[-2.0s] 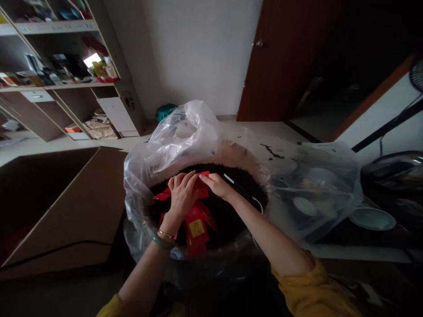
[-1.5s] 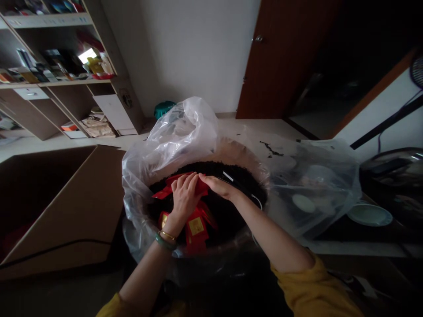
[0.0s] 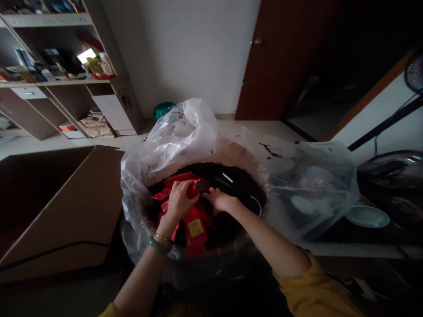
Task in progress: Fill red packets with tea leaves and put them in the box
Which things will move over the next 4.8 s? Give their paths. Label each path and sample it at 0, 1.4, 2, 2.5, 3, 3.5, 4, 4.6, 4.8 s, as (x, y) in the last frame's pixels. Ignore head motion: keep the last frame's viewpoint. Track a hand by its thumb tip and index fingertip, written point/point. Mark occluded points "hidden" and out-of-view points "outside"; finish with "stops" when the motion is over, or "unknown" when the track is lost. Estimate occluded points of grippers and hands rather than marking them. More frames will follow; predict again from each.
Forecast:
red tea packet with gold label: (196, 188) (195, 186) (202, 183) (199, 184) (197, 185) (196, 185) (197, 185) (202, 183) (202, 183)
small dark tea scoop: hidden (212, 185) (215, 171) (209, 176) (209, 183) (209, 188) (209, 193) (212, 171) (212, 173)
left hand: (196, 193)/(195, 182) (196, 192)/(196, 180) (207, 187)/(202, 174) (206, 189)/(199, 175) (204, 187)/(194, 173) (204, 188)/(195, 174) (204, 188)/(195, 173) (208, 188)/(200, 172) (208, 187)/(200, 172)
right hand: (216, 218)/(201, 197) (212, 191)/(206, 186) (210, 176)/(206, 167) (208, 176)/(200, 170) (226, 191)/(219, 187) (220, 192)/(212, 186) (211, 201)/(209, 189) (208, 178)/(204, 164) (209, 176)/(201, 165)

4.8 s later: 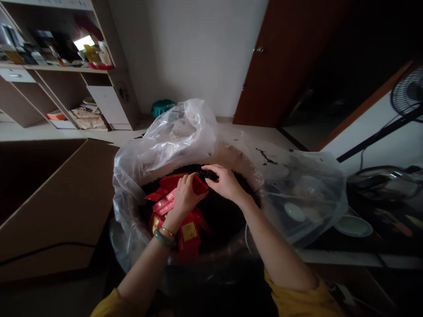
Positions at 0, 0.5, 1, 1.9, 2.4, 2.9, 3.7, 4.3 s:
left hand: (205, 190)/(197, 174) (204, 192)/(198, 175) (201, 190)/(194, 176) (203, 190)/(195, 171) (203, 193)/(198, 176) (206, 194)/(204, 190) (207, 196)/(203, 191) (211, 196)/(207, 192)
right hand: (207, 179)/(200, 167) (205, 184)/(196, 176) (211, 173)/(207, 164) (202, 181)/(201, 178) (214, 167)/(214, 169) (204, 176)/(207, 178) (206, 181)/(205, 176) (204, 189)/(205, 186)

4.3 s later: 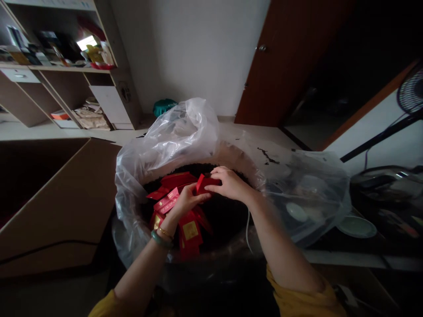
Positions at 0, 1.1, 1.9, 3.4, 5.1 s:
red tea packet with gold label: (206, 185) (203, 195) (198, 192) (203, 199) (204, 196)
black handheld heat sealer with white cord: hidden hidden (227, 176) (211, 180) (227, 185)
left hand: (212, 195)/(208, 191) (209, 185)/(207, 183) (208, 187)/(207, 184) (215, 192)/(211, 190) (201, 177)/(199, 187)
right hand: (206, 188)/(206, 185) (202, 179)/(204, 179) (227, 182)/(230, 176) (210, 185)/(207, 177) (220, 180)/(220, 177)

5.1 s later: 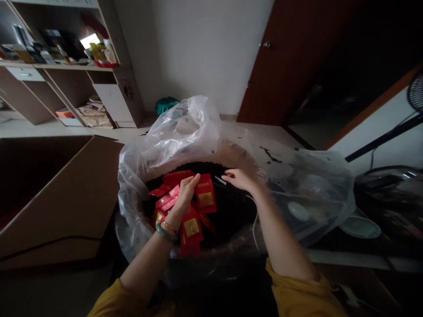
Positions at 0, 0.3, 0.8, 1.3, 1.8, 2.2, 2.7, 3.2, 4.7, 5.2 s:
red tea packet with gold label: (206, 194) (210, 191) (219, 220) stops
red tea packet with gold label: hidden hidden hidden hidden (200, 182) (198, 175) (203, 173) (204, 182) (211, 176) (205, 179)
left hand: (202, 174)/(200, 185) (197, 171)/(206, 181) (192, 183)/(195, 179) (202, 179)/(202, 179) (202, 167)/(202, 171) (190, 160)/(192, 160) (196, 174)/(191, 174) (201, 180)/(205, 181) (206, 181)/(208, 181) (197, 170)/(199, 169)
right hand: (221, 178)/(221, 175) (209, 175)/(209, 177) (212, 201)/(203, 199) (209, 184)/(205, 180) (210, 178)/(207, 176) (205, 177)/(201, 174) (215, 169)/(214, 159) (214, 168)/(206, 161) (217, 169)/(217, 172) (211, 178)/(206, 179)

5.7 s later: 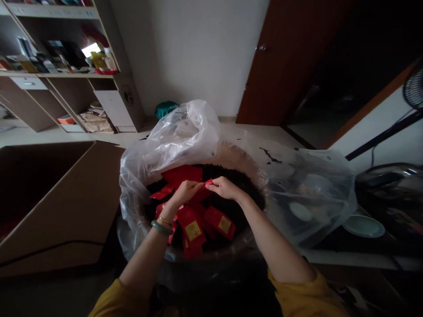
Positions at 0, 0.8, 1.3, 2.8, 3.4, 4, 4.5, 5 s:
red tea packet with gold label: (205, 188) (206, 184) (205, 188) (194, 185) (204, 184) stops
left hand: (204, 183)/(201, 192) (205, 192)/(206, 176) (205, 194)/(206, 179) (197, 190)/(193, 176) (204, 191)/(202, 178) (205, 192)/(203, 177) stops
right hand: (204, 186)/(206, 193) (205, 175)/(198, 182) (204, 175)/(195, 184) (208, 208)/(199, 202) (214, 169)/(215, 169) (213, 173)/(208, 171) (212, 182)/(199, 172) (208, 182)/(203, 172)

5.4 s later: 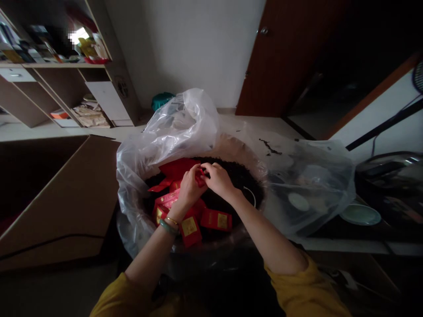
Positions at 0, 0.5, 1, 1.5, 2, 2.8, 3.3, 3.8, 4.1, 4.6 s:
red tea packet with gold label: (200, 177) (197, 179) (197, 181) (192, 179) (192, 180) (198, 179) (198, 180) (194, 182) (201, 179) (204, 177)
left hand: (204, 183)/(200, 166) (199, 183)/(198, 173) (197, 185)/(198, 174) (195, 182)/(191, 171) (194, 182)/(191, 171) (199, 185)/(199, 173) (199, 185)/(198, 172) (198, 183)/(196, 170) (206, 184)/(204, 173) (201, 177)/(203, 175)
right hand: (202, 175)/(200, 169) (200, 173)/(203, 168) (197, 180)/(197, 181) (220, 210)/(209, 189) (205, 198)/(197, 186) (209, 173)/(203, 166) (207, 168)/(197, 160) (205, 182)/(200, 181) (201, 169)/(201, 171) (206, 167)/(209, 169)

